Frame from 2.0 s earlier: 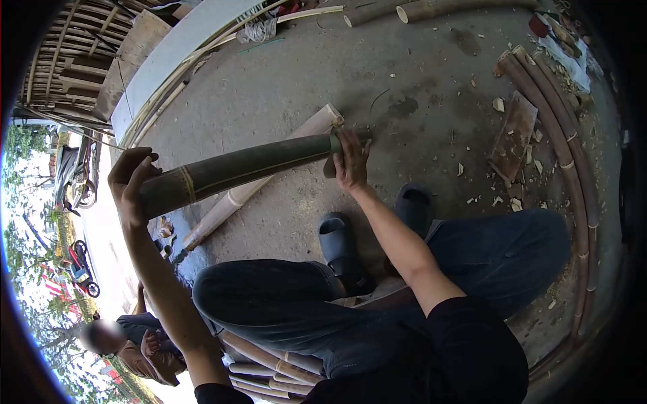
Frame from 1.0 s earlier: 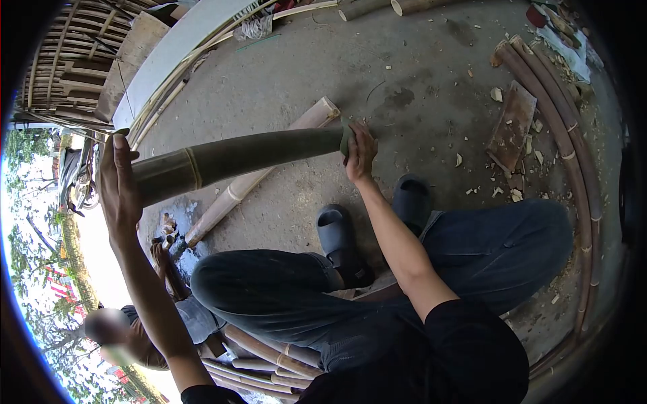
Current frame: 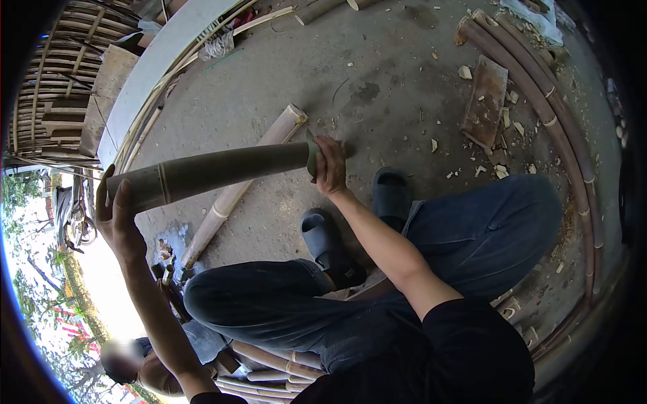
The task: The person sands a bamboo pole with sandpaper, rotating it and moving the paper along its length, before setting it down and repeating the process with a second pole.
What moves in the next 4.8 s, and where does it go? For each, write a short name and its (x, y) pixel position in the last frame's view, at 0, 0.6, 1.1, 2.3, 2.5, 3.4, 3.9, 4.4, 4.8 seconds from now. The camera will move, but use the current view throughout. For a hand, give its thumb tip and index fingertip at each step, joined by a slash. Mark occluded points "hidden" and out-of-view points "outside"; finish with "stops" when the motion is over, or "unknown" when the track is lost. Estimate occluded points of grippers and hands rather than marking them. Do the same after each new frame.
short green bamboo pole: (222, 168) (212, 188) (217, 213) (186, 193) (203, 193) (198, 201) (204, 199) (189, 215) (202, 191)
sheet of sandpaper: (312, 156) (301, 167) (277, 188) (208, 187) (308, 163) (200, 247) (292, 205) (211, 262) (312, 100)
left hand: (118, 186)/(114, 167) (114, 214)/(106, 191) (120, 250)/(120, 237) (77, 178)/(87, 158) (101, 181)/(98, 176) (99, 189)/(97, 183) (104, 192)/(102, 189) (86, 233)/(80, 219) (218, 188)/(210, 183)
right hand: (322, 154)/(317, 141) (301, 171)/(299, 158) (279, 177)/(277, 173) (209, 208)/(204, 170) (300, 172)/(304, 151) (189, 254)/(185, 181) (281, 194)/(295, 157) (191, 258)/(183, 204) (366, 83)/(308, 72)

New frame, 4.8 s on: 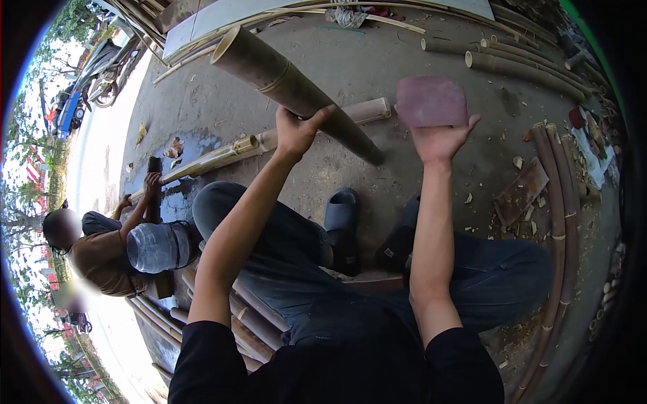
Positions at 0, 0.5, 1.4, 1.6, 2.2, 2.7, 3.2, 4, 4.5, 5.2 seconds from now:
short green bamboo pole: (308, 101) (107, 137) hidden hidden hidden hidden hidden hidden hidden hidden
long thick bamboo pole: (531, 73) (531, 73) (531, 73) (531, 73) (531, 73) (523, 75) (500, 101) (521, 20) outside outside
sheet of sandpaper: (432, 102) (447, 123) (516, 88) (476, 162) (469, 173) stops
right hand: (478, 116)/(446, 83) (466, 119)/(462, 111) (521, 82)/(520, 79) (480, 152)/(474, 142) (474, 83)/(470, 67) (473, 68)/(473, 69) (445, 123)/(433, 104) unknown

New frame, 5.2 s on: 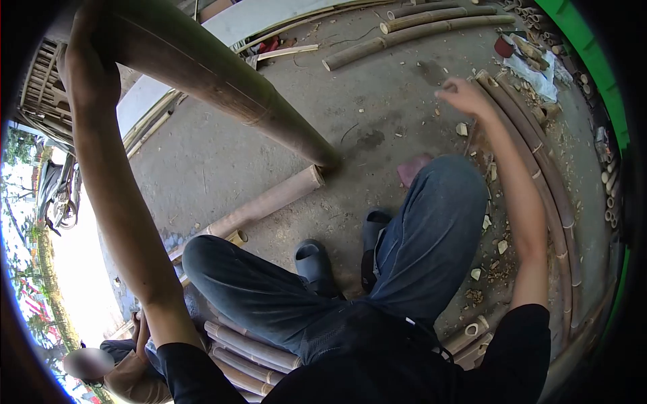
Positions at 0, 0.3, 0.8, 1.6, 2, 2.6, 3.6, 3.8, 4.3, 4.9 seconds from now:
long thick bamboo pole: (207, 71) (208, 64) (209, 52) (214, 23) (169, 21) (177, 65) (193, 73) (188, 72) (197, 72) (207, 64)
sheet of sandpaper: (412, 170) (412, 170) (434, 123) (281, 68) (214, 21) (322, 153) (310, 135) (308, 137) (296, 125) (282, 91)
left hand: (85, 11)/outside outside outside outside outside (82, 25)/(98, 14) (75, 35)/(95, 19) (76, 31)/(93, 18) (74, 33)/(94, 17) (81, 15)/outside
right hand: (435, 94)/(444, 88) (413, 176)/(426, 176) (429, 138)/(440, 133) (282, 41)/(259, 45) (209, 27)/outside (319, 140)/(322, 133) (308, 132)/(306, 119) (305, 131)/(304, 118) (300, 118)/(292, 112) (285, 118)/(281, 88)

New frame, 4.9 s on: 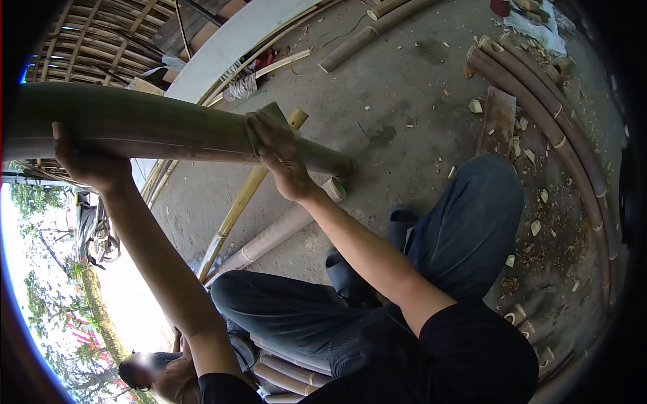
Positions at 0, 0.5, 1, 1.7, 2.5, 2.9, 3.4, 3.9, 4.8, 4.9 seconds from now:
long thick bamboo pole: (177, 129) (167, 136) (177, 143) (181, 140) (172, 145) (170, 151) (173, 153) (171, 142) (176, 154) (176, 155)
sheet of sandpaper: (263, 123) (226, 126) (323, 158) (298, 144) (205, 130) (342, 164) (312, 160) (240, 154) (283, 153) (324, 160)
left hand: (55, 131)/(70, 99) (57, 161)/(77, 96) (71, 139)/(76, 121) (70, 140)/(82, 115) (72, 149)/(85, 124) (71, 157)/(82, 130) (71, 162)/(83, 131) (70, 147)/(82, 118) (70, 162)/(81, 134) (69, 168)/(78, 137)
right hand: (268, 153)/(260, 121) (248, 138)/(232, 116) (326, 155)/(317, 146) (305, 146)/(293, 136) (221, 146)/(216, 124) (331, 161)/(328, 154) (313, 167)/(313, 152) (254, 164)/(229, 123) (280, 140)/(277, 146) (320, 147)/(312, 153)

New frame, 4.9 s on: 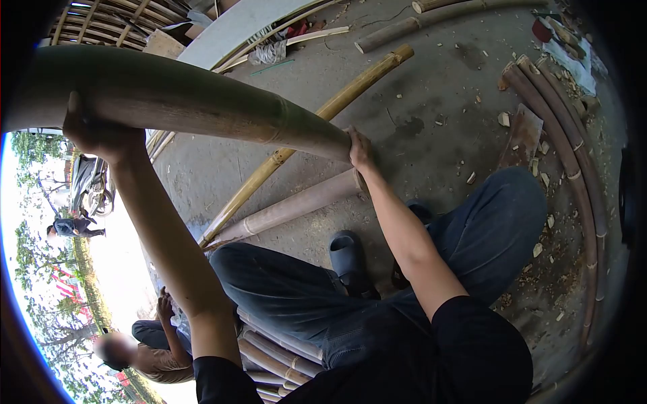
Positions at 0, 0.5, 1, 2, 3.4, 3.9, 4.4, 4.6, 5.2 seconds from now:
long thick bamboo pole: (202, 102) (217, 103) (204, 129) (185, 148) (216, 138) (204, 158) (197, 175) (195, 176) (201, 164)
sheet of sandpaper: (351, 139) (273, 94) hidden hidden hidden hidden hidden (347, 164) (332, 161)
left hand: (71, 100)/(89, 67) (68, 101)/(91, 56) (74, 139)/(86, 104) (82, 167)/(95, 131) (84, 124)/(91, 102) (80, 165)/(88, 132) (85, 194)/(92, 156) (88, 193)/(95, 160) (88, 174)/(94, 148)
right hand: (350, 125)/(339, 130) (286, 83)/(272, 96) (339, 124)/(330, 134) (329, 127)/(323, 138) (335, 136)/(330, 154) (339, 141)/(329, 153) (351, 156)/(345, 154) (346, 154)/(338, 151) (333, 150)/(324, 145)

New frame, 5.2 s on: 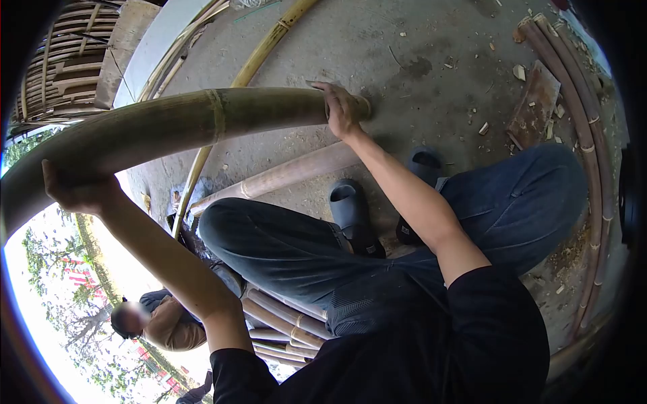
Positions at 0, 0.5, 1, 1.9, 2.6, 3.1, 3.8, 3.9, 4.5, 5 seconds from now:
long thick bamboo pole: (172, 123) (179, 115) (180, 88) (171, 114) (196, 139) (186, 128) (166, 124) (168, 125) (167, 120) (172, 117)
sheet of sandpaper: (329, 103) (349, 98) (308, 79) hidden (318, 106) (291, 107) (367, 112) (361, 109) (362, 113) (274, 89)
left hand: (50, 171)/(54, 140) (36, 154)/(43, 140) (43, 89)/(32, 141) (55, 153)/(70, 106) (78, 218)/(67, 129) (48, 167)/(54, 132) (56, 152)/(71, 115) (55, 155)/(70, 115) (53, 145)/(68, 113) (49, 141)/(62, 118)
right hand: (329, 90)/(318, 86) (351, 90)/(341, 83) (310, 89)/(306, 65) (350, 101)/(343, 99) (302, 101)/(284, 109) (275, 99)/(270, 103) (365, 100)/(355, 100) (358, 97)/(348, 99) (354, 98)/(343, 97) (243, 128)/(240, 85)

